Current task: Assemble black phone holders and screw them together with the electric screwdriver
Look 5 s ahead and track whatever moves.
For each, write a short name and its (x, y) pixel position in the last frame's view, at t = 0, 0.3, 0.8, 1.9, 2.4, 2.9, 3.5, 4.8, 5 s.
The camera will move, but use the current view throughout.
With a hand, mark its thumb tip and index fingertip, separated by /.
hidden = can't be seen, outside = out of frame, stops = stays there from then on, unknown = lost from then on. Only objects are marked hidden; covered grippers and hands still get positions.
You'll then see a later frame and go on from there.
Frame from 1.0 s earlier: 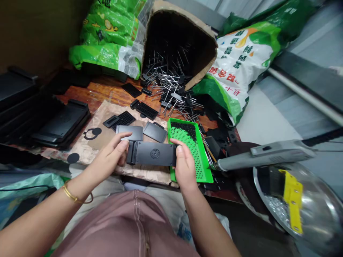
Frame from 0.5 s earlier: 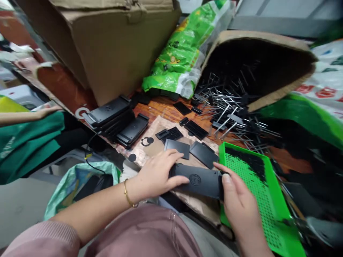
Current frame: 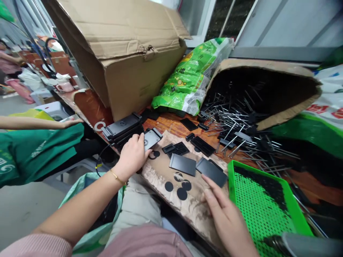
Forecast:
stack of black phone holders: (123, 129) (123, 129) (123, 129) (115, 129) (131, 126) (182, 182) (181, 184) (191, 192) (191, 192)
left hand: (150, 149)/(144, 134) (150, 146)/(146, 135) (110, 130)/(109, 125) (111, 132)/(113, 128) (120, 144)/(113, 126) (165, 195)/(173, 166) (165, 197)/(177, 173) (181, 202)/(200, 176) (179, 199)/(201, 176)
right hand: (206, 190)/(202, 175) (202, 200)/(196, 185) (181, 175)/(177, 168) unknown

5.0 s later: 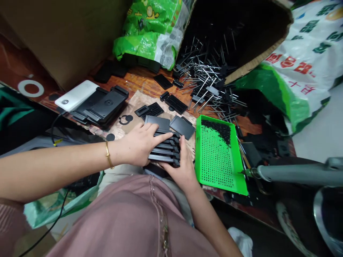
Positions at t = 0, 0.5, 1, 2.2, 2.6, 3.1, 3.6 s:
stack of black phone holders: (163, 148) (139, 157) (35, 196) (82, 194) (97, 177) (73, 178) (70, 179)
left hand: (153, 157)/(171, 133) (124, 174)/(142, 133) (35, 202)/(47, 183) (79, 197)/(88, 181) (97, 181)/(93, 172) (87, 172)/(84, 172) (86, 171)/(83, 170)
right hand: (160, 161)/(183, 136) (158, 173)/(183, 141) (140, 179)/(142, 151) (100, 180)/(92, 177) (109, 178)/(103, 175) (120, 176)/(115, 173) (120, 176)/(115, 174)

